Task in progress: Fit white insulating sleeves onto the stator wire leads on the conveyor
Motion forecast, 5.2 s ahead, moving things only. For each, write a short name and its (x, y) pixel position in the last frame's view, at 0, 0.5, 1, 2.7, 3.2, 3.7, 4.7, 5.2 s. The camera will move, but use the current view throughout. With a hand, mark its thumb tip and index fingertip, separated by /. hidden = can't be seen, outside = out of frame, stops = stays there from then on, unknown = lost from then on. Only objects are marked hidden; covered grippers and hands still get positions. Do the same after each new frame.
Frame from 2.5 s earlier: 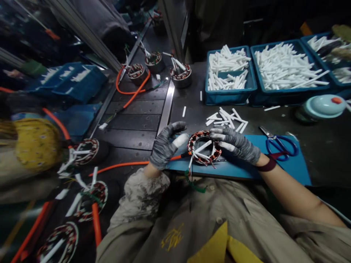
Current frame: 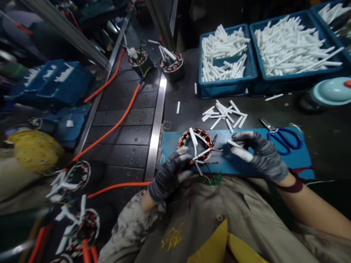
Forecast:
copper-wound stator with orange cable: (196, 146) (196, 146) (195, 146) (197, 146) (132, 149) (86, 146) (71, 185) (62, 210)
copper-wound stator with orange cable: (139, 60) (139, 60) (139, 60) (139, 60) (139, 60) (139, 60) (139, 60) (120, 66)
white insulating sleeve: (235, 144) (226, 150) (219, 147) (221, 147) (136, 128) hidden hidden hidden
white insulating sleeve: hidden hidden hidden (219, 162) (140, 134) hidden hidden hidden
left hand: (190, 170)/(191, 154) (190, 166)/(194, 154) (196, 159)/(198, 149) (200, 162)/(199, 155) (141, 151)/(137, 137) (114, 124)/(108, 114) unknown
right hand: (233, 147)/(233, 139) (230, 155)/(222, 151) (222, 137)/(213, 135) (238, 146)/(230, 150) (231, 156)/(225, 151) (231, 157)/(224, 153) stops

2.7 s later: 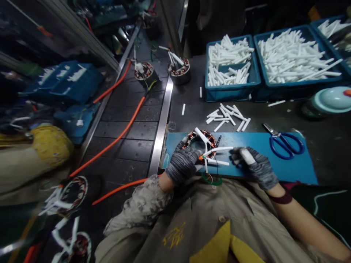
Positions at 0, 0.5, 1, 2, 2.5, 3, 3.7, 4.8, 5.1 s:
copper-wound stator with orange cable: (200, 146) (145, 143) (106, 136) (93, 170) (84, 191) stops
copper-wound stator with orange cable: (145, 74) (145, 74) (145, 74) (145, 74) (139, 77) (147, 108) (206, 138) (208, 152) (213, 153)
white insulating sleeve: (223, 149) (142, 127) hidden hidden hidden hidden hidden hidden hidden
white insulating sleeve: (221, 163) (146, 132) hidden hidden hidden hidden hidden hidden hidden
left hand: (202, 163)/(202, 155) (146, 149)/(143, 135) (122, 122)/(116, 113) unknown
right hand: (241, 148)/(232, 152) (234, 158)/(228, 153) (233, 159)/(226, 155) (232, 161)/(226, 155) (232, 159)/(226, 155) (232, 159)/(225, 156) (224, 156)/(217, 149) (218, 149)/(217, 140) (221, 149)/(221, 141)

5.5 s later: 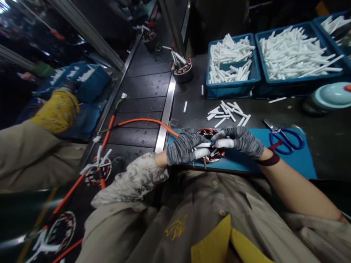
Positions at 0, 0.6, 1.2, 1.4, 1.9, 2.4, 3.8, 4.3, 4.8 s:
copper-wound stator with orange cable: (210, 145) (211, 145) (205, 141) (202, 139) (203, 139) (206, 138) (205, 142) stops
white insulating sleeve: hidden hidden hidden (220, 118) (231, 130) (243, 136) (226, 136) stops
left hand: (209, 151)/(209, 144) (215, 145)/(209, 138) (196, 154)/(200, 144) (204, 156)/(199, 147) (201, 155)/(203, 147) (208, 156)/(212, 146) (197, 126)/(204, 120) (201, 130)/(204, 118) (210, 155)/(213, 145)
right hand: (214, 145)/(210, 140) (226, 143)/(225, 139) (221, 142)/(223, 139) (220, 126)/(217, 122) (234, 131)/(234, 127) (245, 139)/(242, 136) (228, 117)/(228, 113) unknown

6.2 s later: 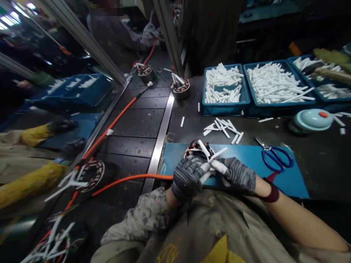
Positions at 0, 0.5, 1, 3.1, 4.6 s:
copper-wound stator with orange cable: (200, 157) (191, 166) (138, 139) (107, 160) (107, 160)
white insulating sleeve: (219, 153) (207, 155) (139, 122) (106, 145) (106, 145)
white insulating sleeve: (216, 167) (214, 172) (144, 120) (113, 130) (113, 130)
left hand: (209, 169)/(210, 164) (197, 182)/(197, 170) (151, 142)/(139, 136) unknown
right hand: (215, 172)/(207, 171) (240, 168)/(231, 165) (239, 171)/(229, 168) (237, 169)/(232, 167) (237, 169)/(233, 166)

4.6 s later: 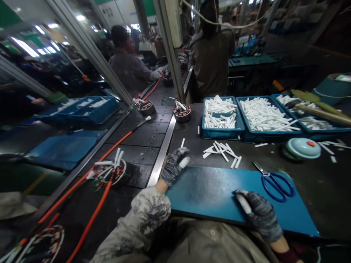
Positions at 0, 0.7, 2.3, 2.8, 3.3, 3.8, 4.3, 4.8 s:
white insulating sleeve: (183, 143) (209, 150) hidden hidden hidden hidden hidden hidden
left hand: (189, 158)/(189, 153) (207, 145)/(207, 141) (191, 153)/(190, 151) (192, 157)/(193, 155) stops

